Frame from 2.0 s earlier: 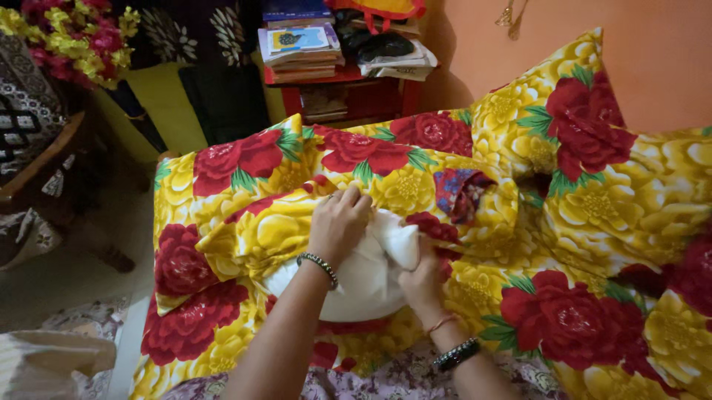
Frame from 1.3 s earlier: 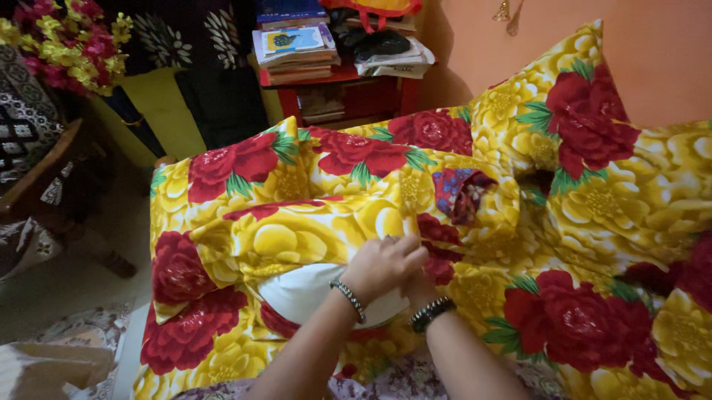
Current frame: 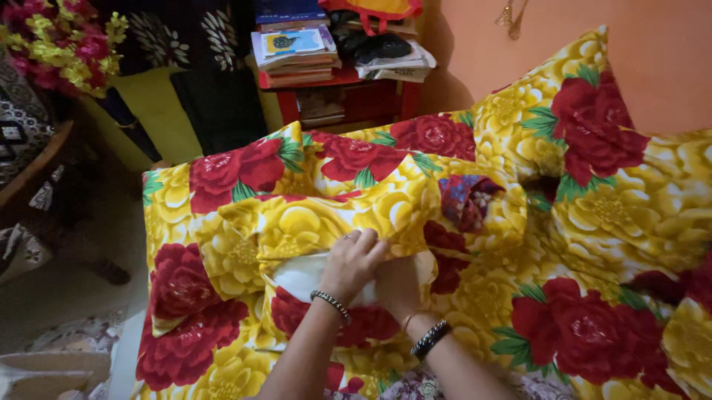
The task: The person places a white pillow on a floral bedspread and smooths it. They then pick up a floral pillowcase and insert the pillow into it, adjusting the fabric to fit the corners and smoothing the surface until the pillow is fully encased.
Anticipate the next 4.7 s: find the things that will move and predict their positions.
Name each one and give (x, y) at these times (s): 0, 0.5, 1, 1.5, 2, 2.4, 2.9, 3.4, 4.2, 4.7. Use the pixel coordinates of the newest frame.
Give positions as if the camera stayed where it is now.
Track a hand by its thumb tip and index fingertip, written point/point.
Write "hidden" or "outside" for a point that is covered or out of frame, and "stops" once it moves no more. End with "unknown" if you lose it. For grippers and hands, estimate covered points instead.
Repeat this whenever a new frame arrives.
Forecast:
white pillow: (334, 278) (336, 264) (351, 262) (360, 269) (378, 281) (402, 295) (387, 306) (389, 273) (389, 282) (388, 288)
yellow and red floral pillowcase: (339, 261) (341, 250) (348, 260) (351, 255) (366, 272) (386, 288) (386, 293) (376, 287) (386, 280) (382, 286)
left hand: (376, 255)/(383, 241) (276, 226)/(277, 218) (314, 259)/(317, 250) (304, 256)/(304, 244) (361, 251)/(357, 226) (394, 254)/(389, 243) (369, 268)/(364, 257) (374, 267)/(375, 263) (380, 279)/(378, 276) (376, 270)/(372, 267)
right hand: (372, 271)/(372, 267) (376, 247)/(380, 242) (407, 245)/(423, 235) (417, 250)/(414, 242) (409, 246)/(408, 235) (428, 256)/(422, 243) (400, 270)/(405, 251) (355, 316)/(349, 293) (368, 279)/(369, 265) (413, 258)/(433, 241)

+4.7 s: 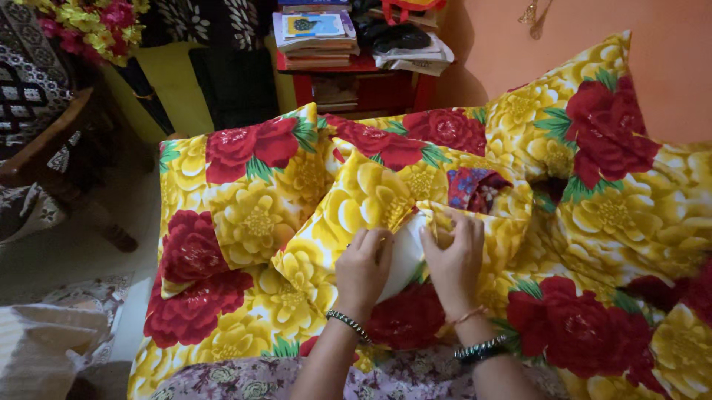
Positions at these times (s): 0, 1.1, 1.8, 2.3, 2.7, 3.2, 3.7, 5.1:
yellow and red floral pillowcase: (395, 256) (402, 263) (398, 256) (401, 261) (402, 260) (398, 275) (393, 297) (404, 298)
left hand: (391, 240)/(387, 237) (416, 259)/(415, 256) (400, 242)/(406, 248) (399, 230)/(391, 229) (394, 213)/(391, 214) (394, 219)/(386, 217) (358, 206)/(351, 209) (362, 257)/(354, 246)
right hand: (426, 232)/(447, 218) (412, 240)/(421, 238) (421, 197)/(419, 183) (404, 209)/(407, 211) (420, 194)/(424, 201) (405, 218)/(413, 229) (396, 247)/(410, 252) (400, 207)/(413, 203)

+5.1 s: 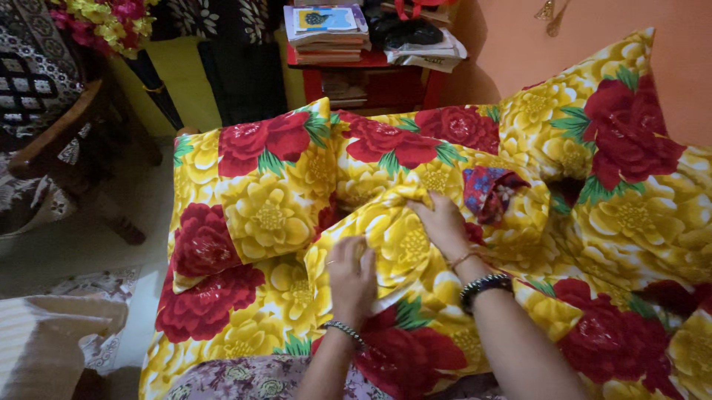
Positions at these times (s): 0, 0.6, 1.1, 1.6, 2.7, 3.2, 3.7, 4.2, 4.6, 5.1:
yellow and red floral pillowcase: (412, 294) (428, 285) (354, 262) (357, 264) (356, 273) (363, 271) (367, 272) (362, 276) (362, 275) (357, 271)
left hand: (370, 253)/(362, 242) (320, 240)/(332, 230) (325, 223)/(298, 188) (342, 250)/(347, 241) (292, 269)/(293, 262) (342, 283)/(332, 282) (378, 286)/(377, 278) (381, 283)/(379, 277) (365, 283)/(357, 278) (312, 278)/(303, 271)
right hand: (408, 203)/(421, 200) (508, 179)/(499, 177) (452, 206)/(459, 197) (375, 270)/(369, 263) (339, 272)/(341, 255) (356, 302)/(363, 288) (414, 282)/(418, 273) (398, 278)/(396, 270) (390, 277)/(389, 269) (433, 282)/(429, 267)

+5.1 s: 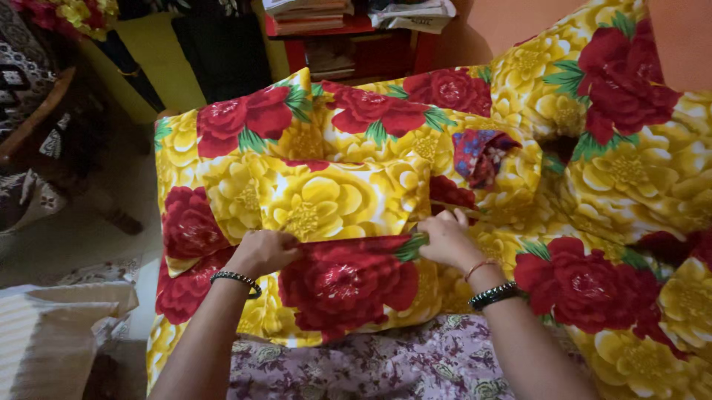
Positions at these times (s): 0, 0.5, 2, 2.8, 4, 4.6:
left hand: (300, 252)/(291, 246) (374, 247)/(361, 240) (386, 253)/(390, 252) (328, 241)/(324, 235) (323, 249)/(316, 247) (316, 247)/(309, 239)
right hand: (421, 248)/(417, 233) (428, 220)/(424, 211) (427, 254)/(424, 234) (425, 231)/(424, 225) (433, 229)/(427, 218) (416, 230)/(419, 233)

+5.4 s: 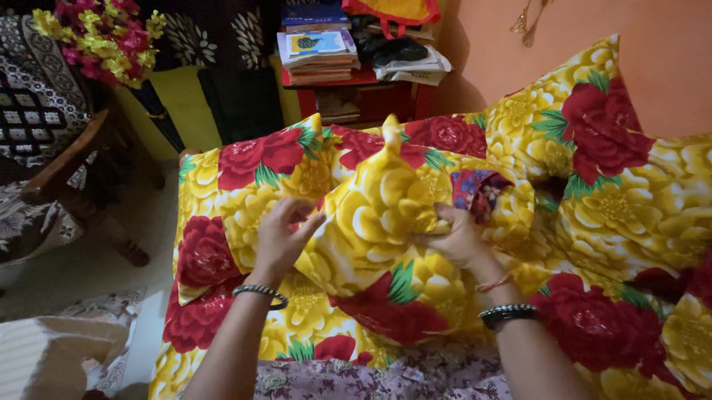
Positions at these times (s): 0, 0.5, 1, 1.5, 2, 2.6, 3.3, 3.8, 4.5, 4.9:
yellow and red floral pillowcase: (384, 250) (382, 253) (377, 261) (379, 256) (373, 257) (377, 258) (370, 210) (360, 258) (364, 264) (375, 275)
left hand: (324, 219)/(314, 212) (364, 195)/(360, 192) (358, 234)/(355, 230) (379, 251)/(366, 241) (427, 261)/(416, 256) (394, 237)/(395, 241) (258, 195)/(269, 188) (304, 213)/(296, 201) (324, 252)/(302, 234) (310, 211)/(287, 211)
right hand: (410, 236)/(411, 213) (390, 228)/(409, 187) (389, 225)/(396, 205) (394, 222)/(409, 200) (437, 198)/(407, 204) (403, 282)/(410, 225) (409, 238)/(416, 211) (385, 330)/(394, 319) (446, 251)/(449, 245) (439, 195)/(426, 199)

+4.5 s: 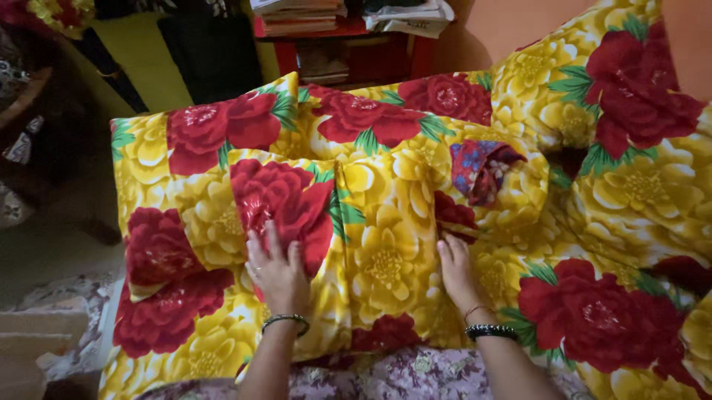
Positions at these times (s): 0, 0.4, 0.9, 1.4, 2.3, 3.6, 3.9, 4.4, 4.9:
yellow and red floral pillowcase: (347, 256) (360, 267) (353, 272) (356, 287) (355, 268) (354, 248) (350, 253) (348, 241) (351, 242)
left hand: (297, 244)/(270, 222) (279, 194)/(254, 193) (258, 210)/(263, 210) (213, 236)/(228, 237) (254, 263)/(250, 263) (281, 280)/(264, 272) (307, 321)/(291, 271) (279, 302)/(269, 297) (292, 303)/(273, 303)
right hand: (443, 238)/(446, 229) (437, 172)/(421, 175) (460, 160)/(449, 165) (516, 180)/(500, 190) (461, 232)/(460, 234) (466, 250)/(467, 261) (437, 311)/(431, 287) (462, 292)/(459, 280) (459, 271)/(459, 269)

